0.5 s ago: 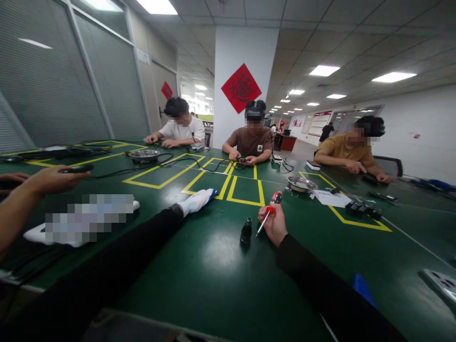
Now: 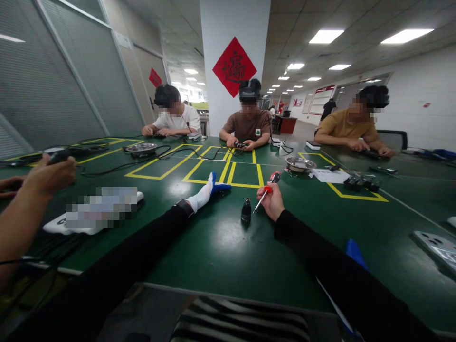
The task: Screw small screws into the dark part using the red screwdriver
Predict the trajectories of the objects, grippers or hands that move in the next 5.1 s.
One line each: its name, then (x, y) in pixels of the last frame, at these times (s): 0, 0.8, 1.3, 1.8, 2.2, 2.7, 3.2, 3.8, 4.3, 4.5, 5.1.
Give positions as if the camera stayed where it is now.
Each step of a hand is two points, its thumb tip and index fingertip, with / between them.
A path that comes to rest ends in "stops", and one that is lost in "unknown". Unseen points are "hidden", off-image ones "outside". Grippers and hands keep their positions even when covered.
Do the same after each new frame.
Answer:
red and black screwdriver: (269, 189) (269, 188) (272, 191) (277, 188) (281, 189) (274, 192) (272, 193) (269, 193) (268, 194) (272, 193) (275, 193)
left hand: (223, 176)/(232, 187) (244, 189)/(247, 190) (234, 182)/(240, 187) (205, 167)/(228, 173) (201, 167)/(207, 181) (203, 167)/(206, 182) (233, 189)/(226, 186) (232, 190)/(228, 187) (228, 183)/(227, 185) (229, 182)/(230, 183) (237, 194)/(236, 192)
right hand: (269, 183)/(267, 191) (270, 182)/(266, 192) (273, 186)/(271, 196) (281, 182)/(272, 186) (270, 185)/(268, 183) (263, 190)/(263, 189) (260, 192)/(261, 188) (259, 192)/(257, 193) (257, 193)/(255, 194) (261, 191)/(258, 192) (265, 189)/(262, 190)

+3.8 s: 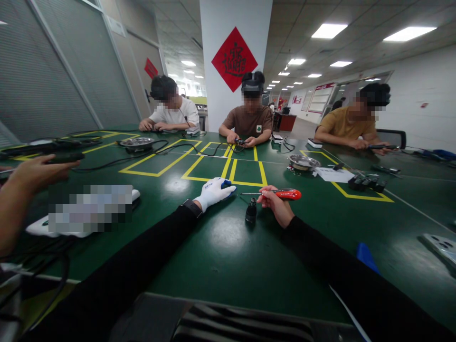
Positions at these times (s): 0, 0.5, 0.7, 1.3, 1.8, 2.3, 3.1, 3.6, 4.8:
red and black screwdriver: (276, 194) (275, 195) (279, 193) (283, 193) (265, 210) (261, 212) stops
small dark plastic part: (251, 212) (251, 212) (251, 212) (251, 212) (251, 212) (251, 212) (251, 212) (251, 212) (243, 200)
left hand: (234, 189)/(230, 185) (230, 182)/(229, 184) (232, 180)/(233, 181) (241, 193)/(239, 191) (241, 188)/(238, 185) (248, 198)/(247, 194) (251, 206)/(250, 199) (252, 203)/(252, 196) (251, 211)/(247, 188)
right hand: (265, 192)/(263, 192) (263, 193)/(261, 194) (267, 191)/(264, 192) (272, 188)/(268, 189) (267, 202)/(257, 203) (255, 196)/(252, 196) (255, 200)/(247, 203) (253, 197)/(251, 198) (253, 202)/(250, 202)

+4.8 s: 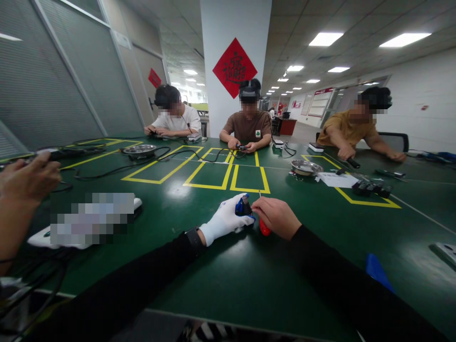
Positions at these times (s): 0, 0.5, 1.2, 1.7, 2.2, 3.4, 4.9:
red and black screwdriver: (264, 221) (264, 221) (264, 221) (264, 221) (264, 221) (264, 221) (263, 210)
left hand: (253, 219)/(249, 196) (255, 222)/(250, 197) (257, 223)/(251, 210) (256, 223)/(252, 208) (255, 223)/(254, 208) (257, 214)/(253, 202) (240, 208)/(242, 194)
right hand: (255, 211)/(253, 211) (258, 213)/(252, 213) (258, 214)/(253, 215) (255, 217)/(253, 216) (255, 217)/(253, 217) (256, 209)/(255, 208) (269, 208)/(263, 207)

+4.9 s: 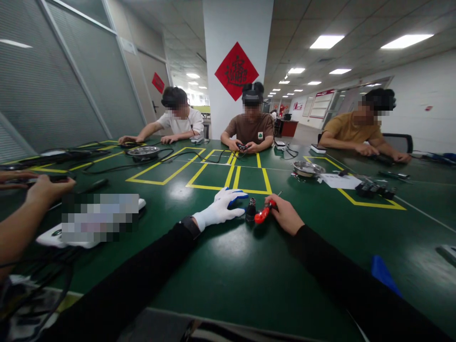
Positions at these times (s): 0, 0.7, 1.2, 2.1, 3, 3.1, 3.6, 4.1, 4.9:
red and black screwdriver: (266, 211) (282, 196) (280, 198) (286, 197) (267, 226) (265, 225) (265, 229) stops
left hand: (243, 209)/(245, 195) (236, 196)/(240, 191) (237, 193)/(241, 196) (238, 189)/(244, 192) (234, 188)/(236, 194) (231, 186)/(234, 196) (247, 201)/(244, 213) (252, 204)/(248, 215) (256, 215)/(248, 197)
right hand: (272, 209)/(266, 208) (274, 192)/(276, 200) (272, 194)/(272, 202) (281, 191)/(280, 194) (273, 218)/(261, 224) (273, 214)/(259, 218) (254, 215)/(252, 209) (255, 212)/(253, 211) (265, 207)/(263, 206)

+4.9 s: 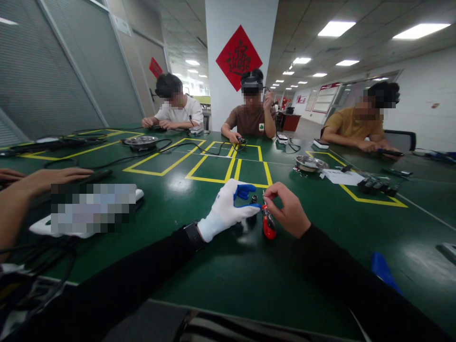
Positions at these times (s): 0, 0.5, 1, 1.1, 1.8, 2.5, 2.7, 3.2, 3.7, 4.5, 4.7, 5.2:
red and black screwdriver: (268, 219) (268, 219) (268, 219) (268, 219) (272, 218) (322, 162) (322, 179) (314, 189) (309, 193) (304, 181) (308, 180) (318, 186)
left hand: (258, 208)/(250, 190) (258, 218)/(254, 211) (257, 219)/(256, 210) (256, 219)/(257, 208) (258, 218)/(260, 198) (269, 220)/(268, 191) (265, 218)/(266, 197) (263, 215)/(263, 199) (264, 216)/(264, 201) (264, 212)/(262, 208) stops
right hand: (267, 200)/(265, 200) (261, 211)/(258, 212) (261, 214)/(257, 215) (261, 214)/(257, 215) (274, 196)/(266, 198) (311, 163)/(311, 160) (311, 176)/(309, 175) (299, 193)/(293, 187) (287, 199)/(284, 192) (282, 190)/(285, 186) (282, 191)/(287, 185) (288, 190)/(289, 185)

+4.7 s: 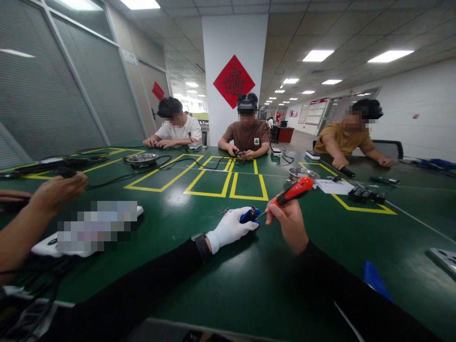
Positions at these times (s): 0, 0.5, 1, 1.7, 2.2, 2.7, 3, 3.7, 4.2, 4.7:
red and black screwdriver: (286, 197) (295, 202) (291, 204) (286, 198) (286, 201) (288, 199) (287, 200) (282, 197) (277, 196) (284, 200)

